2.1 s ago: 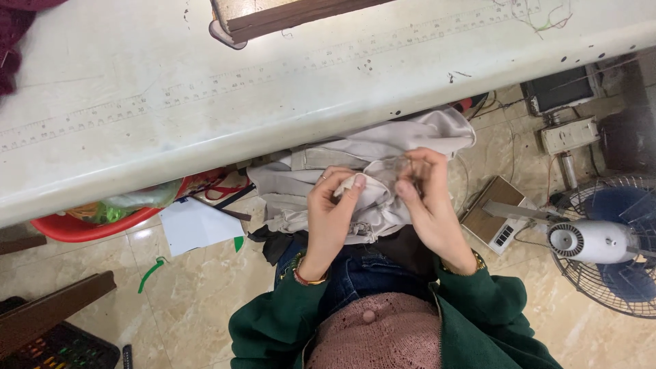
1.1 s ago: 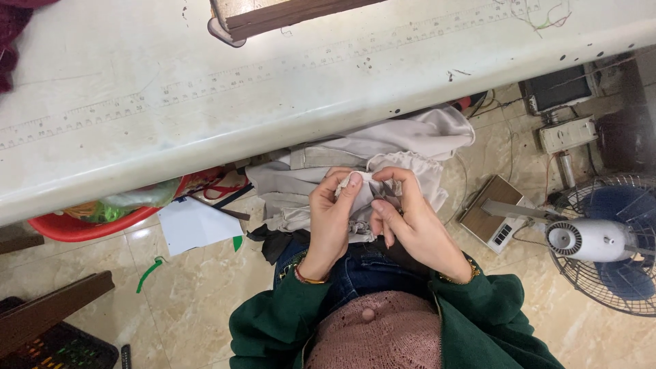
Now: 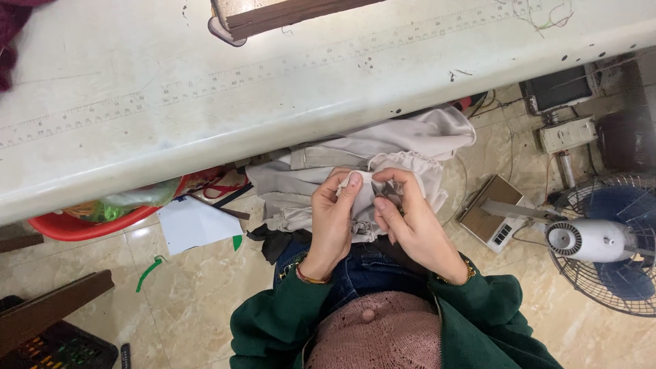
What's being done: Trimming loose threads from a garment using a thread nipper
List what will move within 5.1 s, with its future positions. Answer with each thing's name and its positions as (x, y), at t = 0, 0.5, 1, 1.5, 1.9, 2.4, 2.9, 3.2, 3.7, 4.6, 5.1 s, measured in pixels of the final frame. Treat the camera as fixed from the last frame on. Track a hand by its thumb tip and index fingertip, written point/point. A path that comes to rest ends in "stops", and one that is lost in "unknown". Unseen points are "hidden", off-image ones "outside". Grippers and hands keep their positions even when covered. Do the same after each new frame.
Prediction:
metal thread nipper: (391, 192) (391, 192) (391, 192) (394, 191) (407, 196) (407, 196) (420, 196) (408, 197) (415, 195) (450, 184) (432, 203)
left hand: (358, 171)/(365, 183) (356, 170)/(363, 181) (354, 171)/(362, 181) (355, 173)/(363, 183) (358, 174)/(366, 182) (368, 177)/(375, 185) (363, 175)/(371, 185) (366, 175)/(373, 184) (356, 173)/(362, 182) (380, 181)/(377, 177) (376, 182)/(379, 175)
right hand: (379, 200)/(376, 179) (379, 201)/(375, 179) (379, 199)/(374, 180) (384, 198)/(377, 180) (378, 189)/(381, 183) (386, 184)/(387, 185) (394, 187)/(393, 185) (383, 186)/(387, 184) (384, 194)/(399, 180) (420, 176)/(410, 174) (417, 204)/(405, 182)

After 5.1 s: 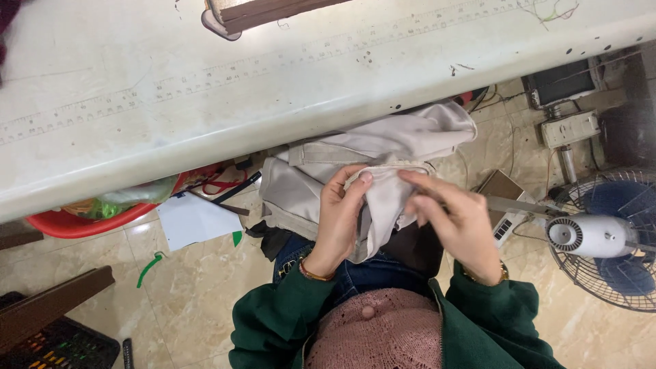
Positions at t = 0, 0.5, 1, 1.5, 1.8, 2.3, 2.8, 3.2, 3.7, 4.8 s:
metal thread nipper: (428, 198) (401, 191) (400, 190) (396, 184) (405, 180) (397, 190) (397, 190) (398, 189) (397, 186) (392, 185)
right hand: (413, 200)/(402, 177) (383, 191)/(373, 165) (381, 192)/(372, 166) (385, 187)/(376, 166) (400, 180)/(385, 173) (384, 191)/(379, 166) (384, 193)/(378, 169) (385, 191)/(379, 172) (391, 185)/(380, 172) (387, 190)/(377, 167)

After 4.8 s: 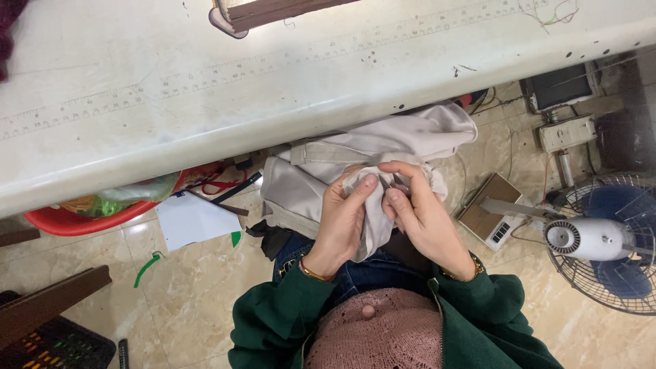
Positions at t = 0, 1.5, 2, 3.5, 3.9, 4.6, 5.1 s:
metal thread nipper: (398, 187) (415, 182) (426, 191) (405, 195) stops
left hand: (377, 173)/(375, 178) (383, 179)/(379, 182) (382, 194)/(391, 186) (375, 184)/(375, 185) (375, 185)/(377, 191) (378, 185)/(374, 199) (381, 183)/(370, 204)
right hand: (393, 191)/(384, 168) (415, 178)/(395, 172) (394, 186)/(396, 175) (397, 199)/(386, 168) (391, 202)/(385, 168) (394, 197)/(384, 168) (401, 193)/(384, 171)

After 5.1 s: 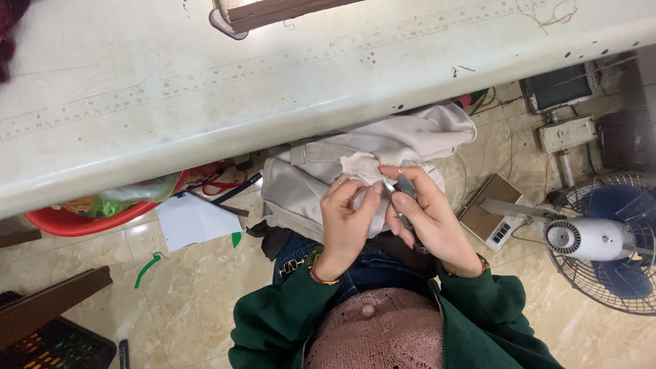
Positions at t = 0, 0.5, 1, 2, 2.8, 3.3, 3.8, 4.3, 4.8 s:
metal thread nipper: (404, 195) (405, 192) (397, 190) (412, 199) (421, 192) (427, 195) (425, 197) (424, 197) (426, 186)
left hand: (380, 183)/(369, 204) (379, 189)/(378, 199) (381, 189)/(375, 201) (377, 190)/(373, 197) (381, 191)/(375, 202) (379, 192)/(374, 204) (380, 191)/(378, 203) (380, 187)/(379, 202) (382, 188)/(386, 201)
right hand: (399, 194)/(383, 172) (398, 194)/(381, 172) (395, 195)/(381, 165) (425, 194)/(395, 170) (392, 197)/(399, 180) (398, 192)/(404, 183) (387, 201)/(397, 173) (387, 188)/(389, 181) (396, 176)/(398, 177)

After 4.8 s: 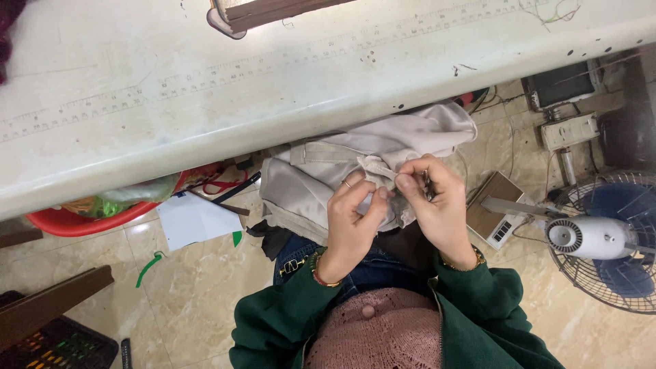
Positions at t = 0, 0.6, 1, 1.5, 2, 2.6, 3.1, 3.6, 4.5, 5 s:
metal thread nipper: (426, 186) (419, 202) (428, 187) (420, 190) (415, 191) (397, 194) stops
left hand: (382, 188)/(386, 201) (380, 184)/(384, 176) (390, 192)/(386, 178) (385, 182)/(391, 182) (369, 174)/(377, 176) (368, 176)/(376, 181) (368, 177)/(375, 183) (369, 175)/(377, 182) stops
right hand: (396, 176)/(398, 177) (384, 196)/(384, 173) (403, 176)/(400, 173) (398, 178)/(396, 177) (415, 185)/(399, 170) (395, 200)/(383, 174) stops

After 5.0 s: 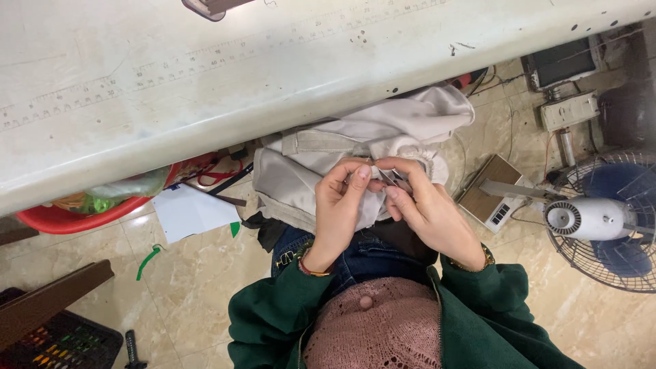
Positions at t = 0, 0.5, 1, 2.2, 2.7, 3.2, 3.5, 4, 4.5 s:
metal thread nipper: (396, 182) (411, 189) (435, 187) (446, 179) (412, 172) (414, 171) (416, 170) (390, 181) (388, 182)
left hand: (367, 167)/(376, 176) (371, 168)/(378, 176) (371, 167)/(379, 181) (372, 167)/(377, 183) (363, 165)/(374, 173) (369, 175)/(376, 172) (374, 171)/(379, 167) (361, 163)/(373, 162) (363, 165)/(372, 166)
right hand: (391, 189)/(378, 165) (377, 181)/(385, 172) (409, 174)/(409, 178) (425, 175)/(418, 181) (390, 168)/(390, 160) (391, 169)/(392, 168) (398, 166)/(394, 167) (391, 186)/(382, 164) (387, 188)/(381, 166)

